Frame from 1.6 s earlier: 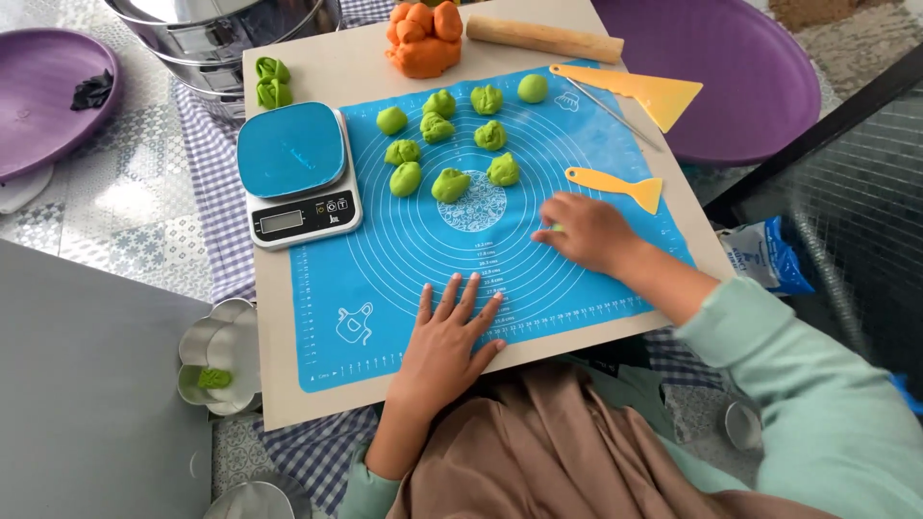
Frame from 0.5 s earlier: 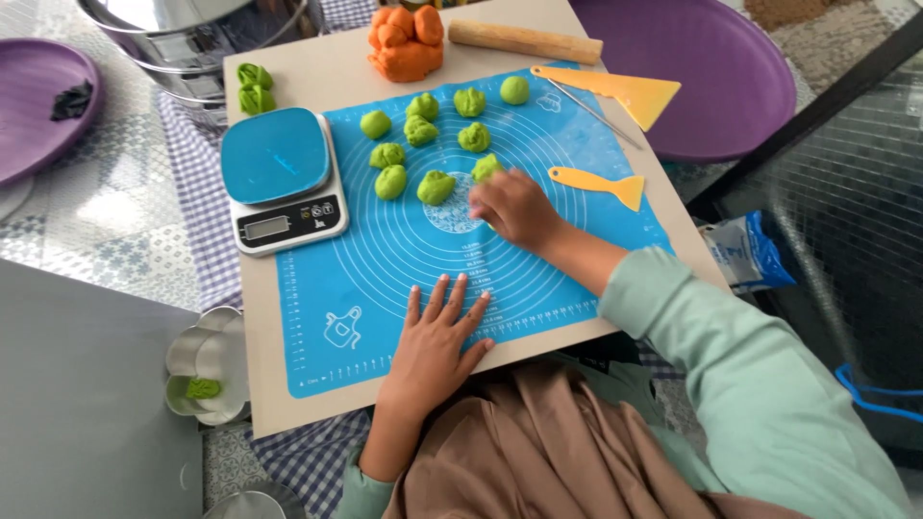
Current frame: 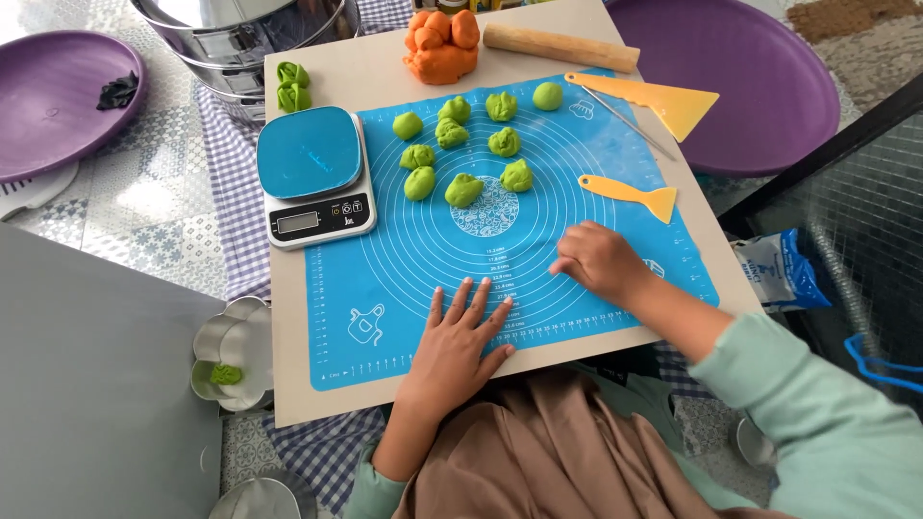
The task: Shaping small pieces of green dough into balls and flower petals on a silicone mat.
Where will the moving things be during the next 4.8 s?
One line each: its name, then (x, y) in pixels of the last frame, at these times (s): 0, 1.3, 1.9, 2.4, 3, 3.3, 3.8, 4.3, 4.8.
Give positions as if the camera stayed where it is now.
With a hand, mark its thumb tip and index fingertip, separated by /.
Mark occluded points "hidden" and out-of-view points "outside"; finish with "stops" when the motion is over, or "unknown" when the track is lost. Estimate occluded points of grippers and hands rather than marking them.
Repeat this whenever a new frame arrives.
smooth green dough ball: hidden hidden (568, 225) hidden hidden hidden (622, 288) hidden hidden
right hand: (547, 269)/(572, 265) (498, 211)/(525, 184) (542, 229)/(562, 218) (531, 293)/(559, 262) (482, 218)/(515, 186) (501, 231)/(517, 229) (588, 295)/(609, 267) (547, 248)/(563, 194) (521, 191)/(545, 152)

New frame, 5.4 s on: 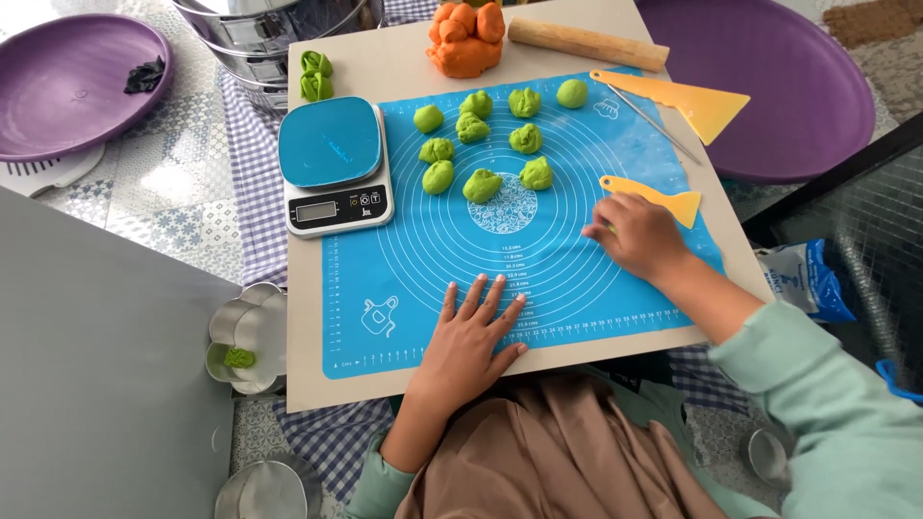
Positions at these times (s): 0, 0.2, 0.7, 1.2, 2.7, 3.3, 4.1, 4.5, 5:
smooth green dough ball: (611, 229) hidden hidden hidden hidden hidden hidden hidden (736, 321)
left hand: (527, 345)/(525, 299) (528, 345)/(526, 298) (527, 346)/(525, 298) (527, 346)/(525, 298) (528, 347)/(526, 300) (527, 348)/(526, 300) (528, 347)/(524, 299) (527, 351)/(523, 301) (523, 350)/(524, 320)
right hand: (581, 232)/(602, 223) (596, 272)/(631, 268) (539, 270)/(557, 223) (507, 195)/(532, 152) (546, 268)/(576, 240) (520, 199)/(545, 156) (606, 304)/(589, 277) (642, 331)/(652, 305) (695, 334)/(690, 310)

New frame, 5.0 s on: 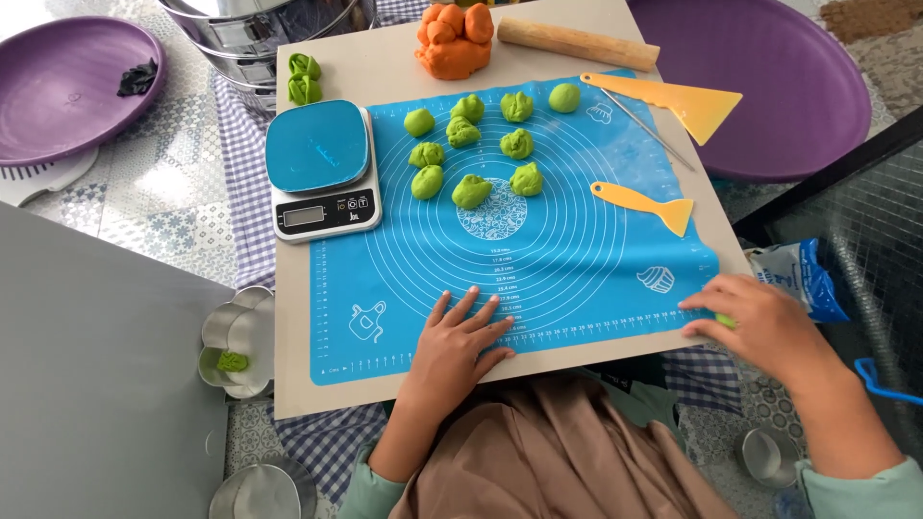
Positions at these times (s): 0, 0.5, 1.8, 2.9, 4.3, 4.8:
smooth green dough ball: (727, 320) hidden (695, 270) (573, 233) (577, 242) hidden
left hand: (512, 351)/(513, 321) (510, 333)/(509, 339) (521, 345)/(528, 342) (337, 359)/(342, 330) (537, 291)/(545, 276) (570, 310)/(578, 288)
right hand: (687, 333)/(682, 308) (691, 301)/(694, 298) (649, 279)/(657, 261) (544, 235)/(549, 233) (535, 234)/(571, 246) (547, 229)/(570, 219)

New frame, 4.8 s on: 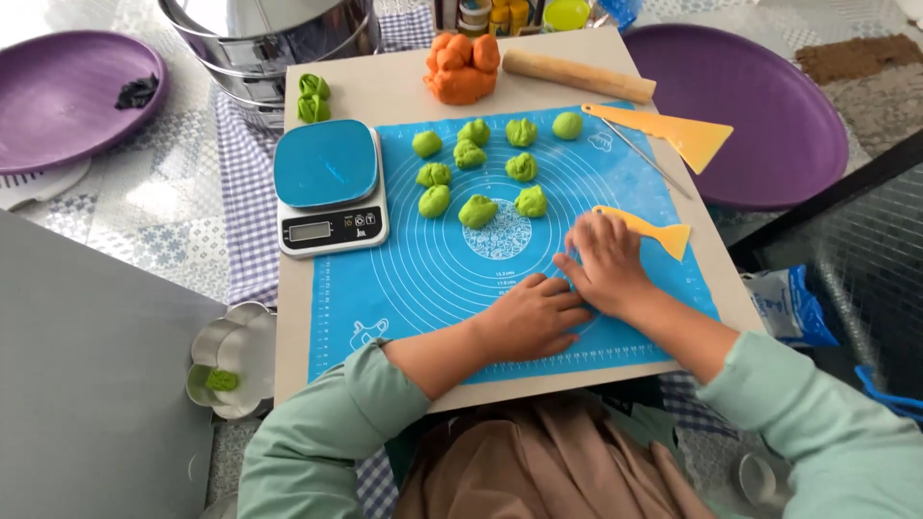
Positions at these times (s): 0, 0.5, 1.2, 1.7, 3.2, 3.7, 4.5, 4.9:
smooth green dough ball: hidden hidden (623, 268) hidden (617, 282) (684, 279) (530, 227) (519, 214)
left hand: (578, 337)/(586, 316) (576, 333)/(588, 313) (593, 378)/(603, 330) (580, 342)/(576, 273) (582, 351)/(571, 276) (525, 397)/(523, 324) (534, 233)/(534, 204) (501, 209)/(514, 189)
right hand: (555, 256)/(577, 248) (516, 212)/(547, 161) (591, 263)/(593, 246) (601, 246)/(602, 235) (601, 286)/(600, 272) (657, 290)/(671, 275) (540, 220)/(534, 182) (528, 224)/(520, 187)

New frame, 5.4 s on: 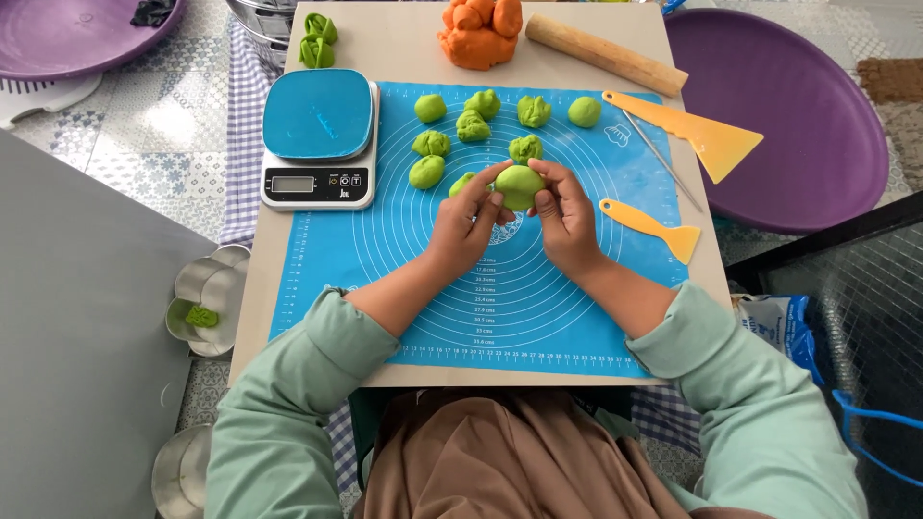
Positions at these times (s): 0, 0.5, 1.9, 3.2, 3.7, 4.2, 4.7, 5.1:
smooth green dough ball: (519, 186) (507, 184) (497, 215) (496, 218) (489, 226) (482, 231) (487, 220) (486, 232)
left hand: (496, 196)/(507, 160) (478, 185)/(504, 184) (491, 191)/(506, 199) (489, 186)/(488, 193) (482, 194)/(497, 221) (471, 200)/(489, 232) (503, 193)/(500, 204) (475, 189)/(495, 226)
right hand: (545, 192)/(535, 164) (524, 193)/(521, 177) (492, 231)/(499, 214) (489, 233)/(493, 233) (484, 239)/(496, 247) (484, 248)/(488, 244) (480, 244)/(493, 246) (478, 250)/(500, 251)

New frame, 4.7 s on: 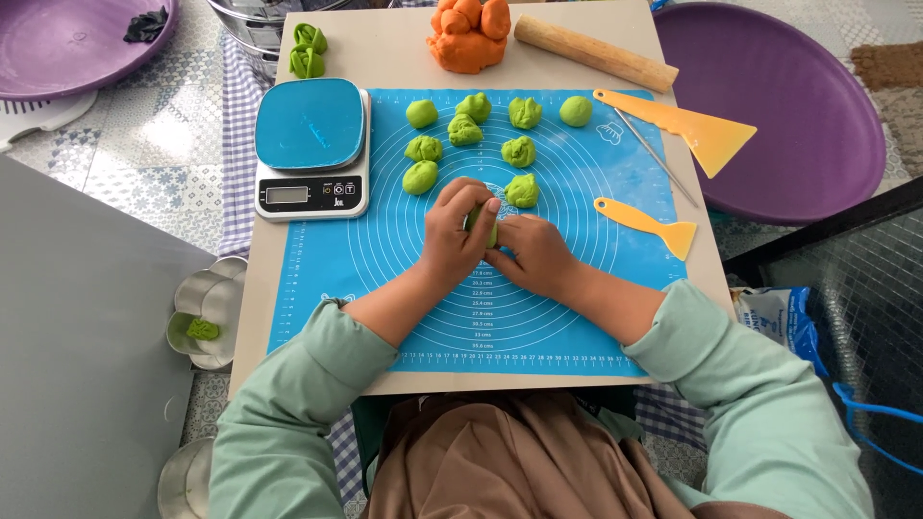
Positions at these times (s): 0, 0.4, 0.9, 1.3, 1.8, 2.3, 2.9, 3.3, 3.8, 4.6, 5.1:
smooth green dough ball: (482, 225) (481, 238) (485, 239) (480, 235) (486, 237) (472, 240) (465, 229) (460, 222) (454, 213) (466, 219) (472, 204)
left hand: (496, 198)/(494, 209) (468, 195)/(489, 231) (481, 190)/(484, 193) (462, 197)/(497, 226) (487, 201)/(489, 200) (457, 204)/(475, 239) (468, 187)/(476, 211) (482, 200)/(483, 222) (492, 192)/(472, 200) (465, 174)/(480, 220) (481, 185)/(470, 181)
right hand: (476, 249)/(490, 250) (474, 256)/(496, 255) (472, 255)/(493, 255) (475, 255)/(493, 258) (480, 249)/(490, 246) (475, 250)/(477, 249) (477, 240)/(479, 235) (483, 239)/(482, 234) (489, 225)/(488, 223) (493, 216)/(493, 219) (493, 215)/(493, 218)

